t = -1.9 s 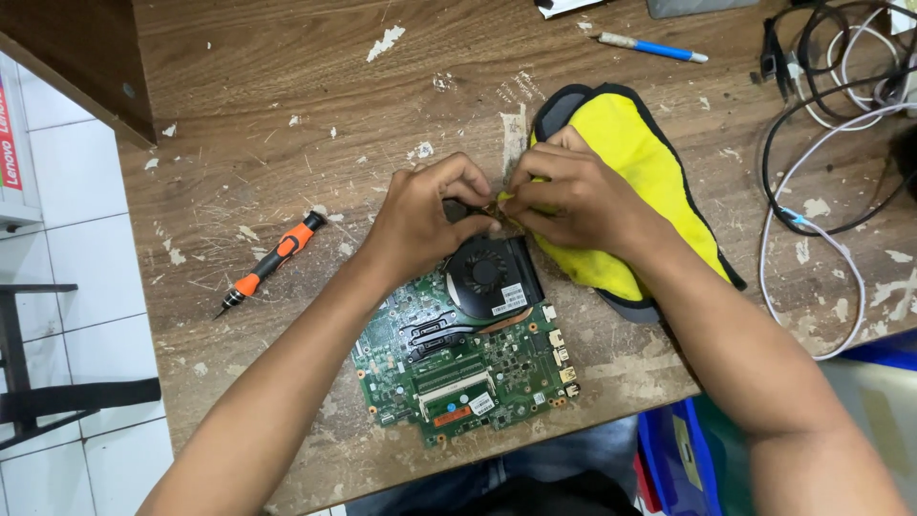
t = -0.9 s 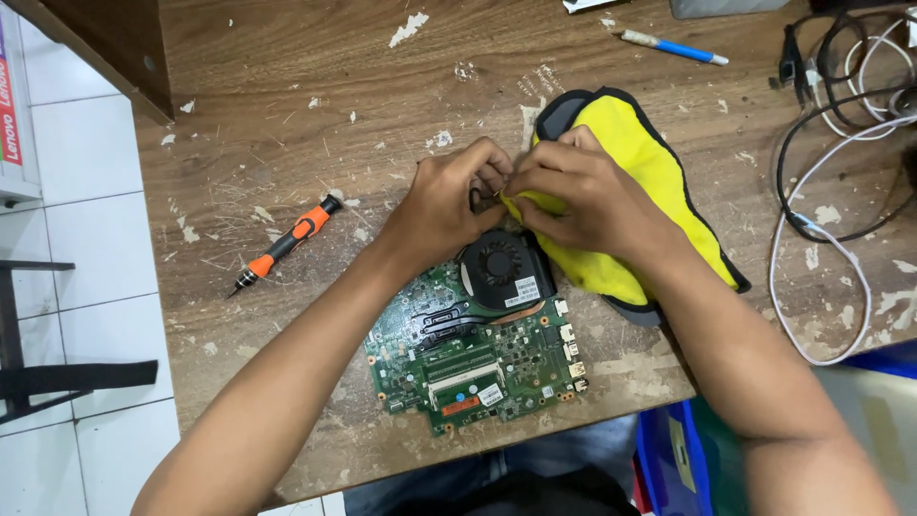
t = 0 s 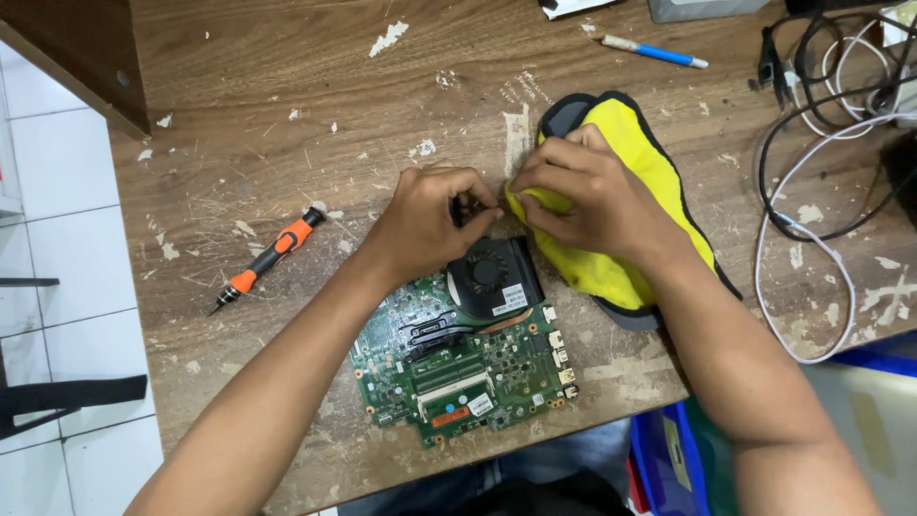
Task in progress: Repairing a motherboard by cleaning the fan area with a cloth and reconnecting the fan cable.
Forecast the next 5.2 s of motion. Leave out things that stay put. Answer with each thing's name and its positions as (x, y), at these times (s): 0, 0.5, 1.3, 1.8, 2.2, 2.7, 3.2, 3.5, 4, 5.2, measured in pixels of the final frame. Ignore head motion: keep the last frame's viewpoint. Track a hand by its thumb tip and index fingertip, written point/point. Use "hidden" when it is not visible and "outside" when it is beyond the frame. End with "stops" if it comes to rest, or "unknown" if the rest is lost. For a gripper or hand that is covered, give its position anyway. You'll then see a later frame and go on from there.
left hand: (495, 214)/(494, 206) (504, 229)/(483, 184) (499, 236)/(491, 199) (490, 233)/(491, 197) (490, 232)/(482, 208) (488, 229)/(479, 207) (491, 229)/(480, 205) (491, 232)/(475, 205) (491, 234)/(476, 206) (468, 209)/(473, 193)
right hand: (520, 196)/(515, 193) (488, 210)/(487, 212) (497, 215)/(490, 212) (495, 208)/(489, 205) (494, 210)/(491, 206) (495, 214)/(493, 208) (503, 214)/(498, 207) (512, 205)/(508, 198) (502, 206)/(499, 202) (516, 199)/(503, 182)

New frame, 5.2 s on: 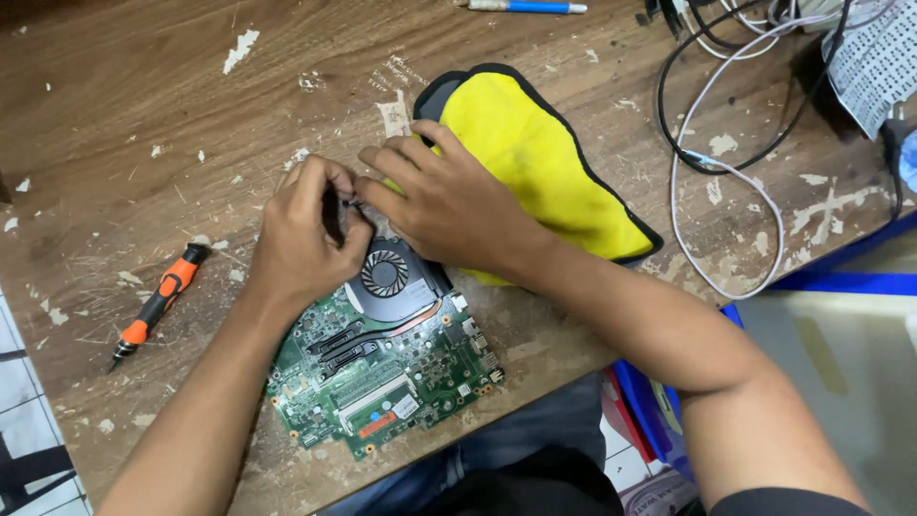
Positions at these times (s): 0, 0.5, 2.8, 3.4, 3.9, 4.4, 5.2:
yellow cloth with dark trim: (523, 172) (510, 188) (510, 188) (504, 175) (504, 175) (504, 174) (512, 172)
black cable with small connector: (345, 205) (360, 203) (360, 206) (362, 196) (363, 202) (362, 198) (373, 195)
left hand: (348, 212)/(344, 195) (363, 204)/(361, 190) (375, 217)/(364, 196) (370, 206)/(369, 178) (379, 213)/(372, 181) (371, 207)/(370, 195) (374, 212)/(373, 201)
right hand: (383, 194)/(366, 179) (511, 158)/(500, 157) (418, 234)/(396, 180) (394, 190)/(383, 174) (391, 195)/(379, 185) (390, 192)/(380, 182) (390, 179)/(386, 169)

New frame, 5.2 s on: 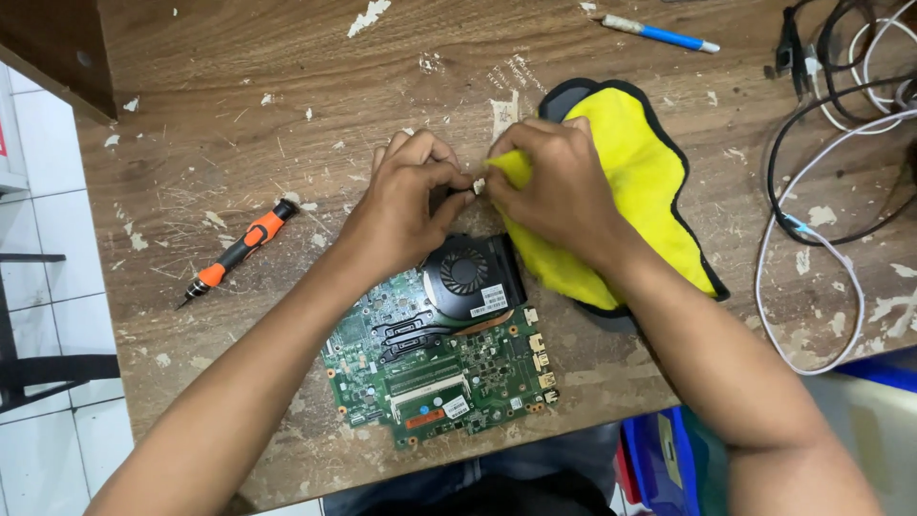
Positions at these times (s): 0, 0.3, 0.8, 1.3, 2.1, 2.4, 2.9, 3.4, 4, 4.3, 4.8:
yellow cloth with dark trim: (609, 195) (605, 195) (604, 198) (609, 196) (594, 207) stops
left hand: (464, 204)/(466, 193) (465, 202)/(475, 184) (464, 200)/(464, 169) (465, 199)/(461, 165) (474, 199)/(472, 172) (474, 203)/(470, 180) (466, 200)/(468, 175) (472, 197)/(469, 173) (471, 199)/(474, 188) stops
right hand: (489, 176)/(490, 165) (491, 171)/(489, 164) (487, 174)/(489, 166) (499, 155)/(497, 149) (553, 339)/(563, 338) (619, 478)/(605, 510) (751, 407)/(732, 421) (517, 238)/(538, 242) (498, 178)/(488, 161) (499, 181)/(487, 174) (488, 191)/(485, 185)

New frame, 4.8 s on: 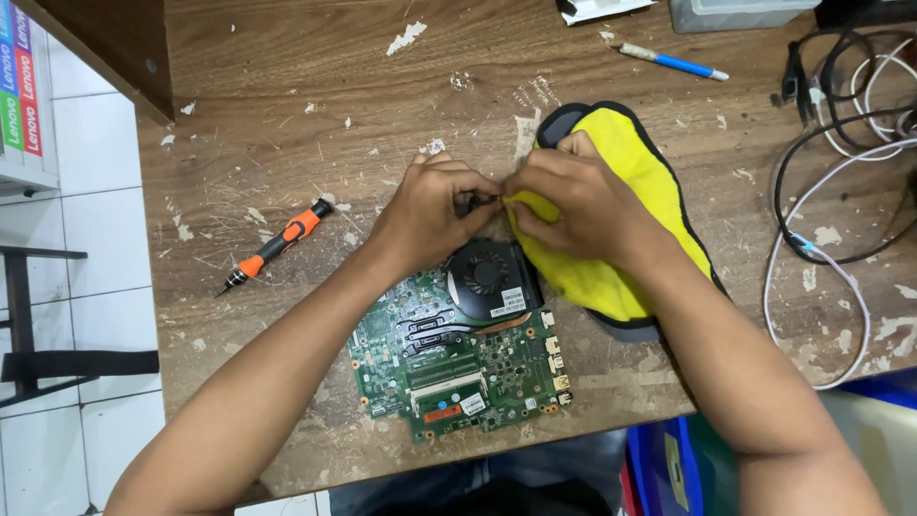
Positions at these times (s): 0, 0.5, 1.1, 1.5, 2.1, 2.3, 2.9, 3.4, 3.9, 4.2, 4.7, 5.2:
black cable with small connector: (489, 198) (493, 200) (490, 194) (491, 198) (490, 198) (492, 200) (486, 207) (483, 208) (484, 208) (487, 207) (494, 215) (500, 217)
left hand: (494, 210)/(498, 199) (499, 210)/(500, 196) (500, 209)/(503, 194) (503, 210)/(506, 198) (498, 208)/(505, 200) (502, 210)/(505, 200) (496, 227)/(489, 181) (493, 226)/(484, 170) (490, 227)/(481, 171) (491, 228)/(484, 172) (498, 235)/(485, 175) (501, 235)/(485, 176)
right hand: (512, 198)/(510, 192) (523, 193)/(521, 187) (763, 245)/(747, 263) (860, 324)/(914, 338) (523, 196)/(524, 175) (530, 193)/(530, 181) (504, 203)/(498, 197) (500, 213)/(496, 208) (505, 200)/(498, 192) (512, 195)/(506, 187) (516, 201)/(504, 200) (518, 202)/(512, 203)

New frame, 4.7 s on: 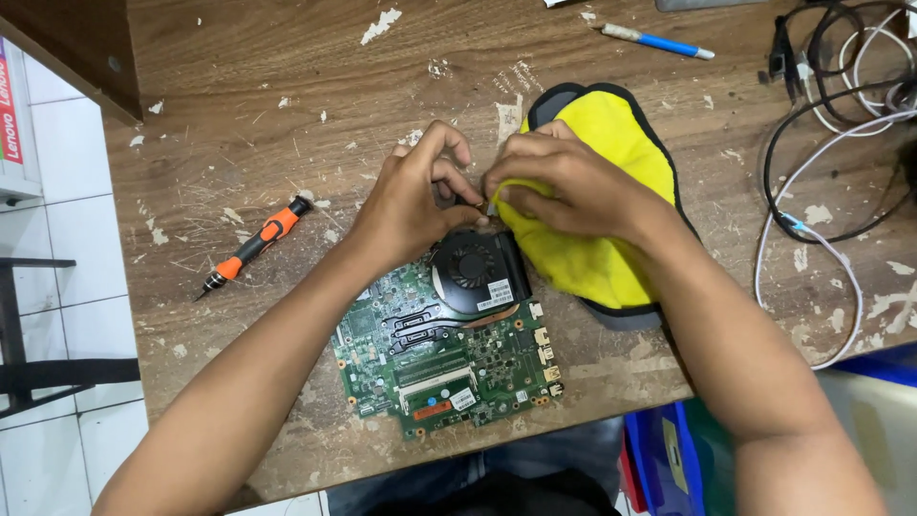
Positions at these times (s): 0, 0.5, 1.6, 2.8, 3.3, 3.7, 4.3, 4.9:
black cable with small connector: (479, 206) (485, 208) (477, 187) (459, 190) (474, 180) (471, 165) (471, 181) (479, 176)
left hand: (484, 227)/(468, 166) (487, 227)/(468, 166) (480, 205)/(476, 173) (479, 200)/(479, 190) (488, 195)/(484, 178) (474, 174)/(485, 162) (468, 171)/(488, 166) (472, 182)/(489, 169)
right hand: (500, 191)/(488, 191) (503, 192)/(496, 193) (511, 188)/(506, 179) (487, 189)/(478, 184) (498, 183)/(491, 171) (498, 184)/(485, 168) (495, 184)/(492, 178) (502, 167)/(500, 160)

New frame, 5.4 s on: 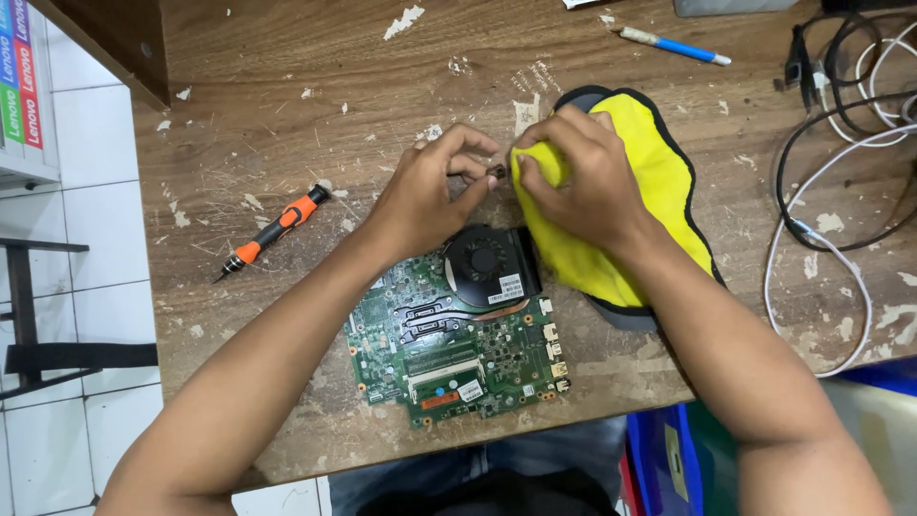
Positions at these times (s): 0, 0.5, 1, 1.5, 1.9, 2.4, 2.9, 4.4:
black cable with small connector: (494, 172) (492, 173) (491, 173) (499, 183) (490, 192) (498, 190) (492, 189) (468, 194)
left hand: (490, 189)/(500, 156) (488, 195)/(489, 152) (485, 195)/(488, 149) (494, 199)/(498, 149) (496, 198)/(498, 151) (495, 197)/(501, 150) (516, 211)/(493, 156) (492, 214)/(483, 157)
right hand: (520, 157)/(521, 148) (515, 164)/(509, 157) (509, 167)/(509, 163) (508, 171)/(497, 168) (515, 164)/(508, 151) (504, 184)/(499, 176) (504, 183)/(496, 170) (498, 191)/(488, 190)

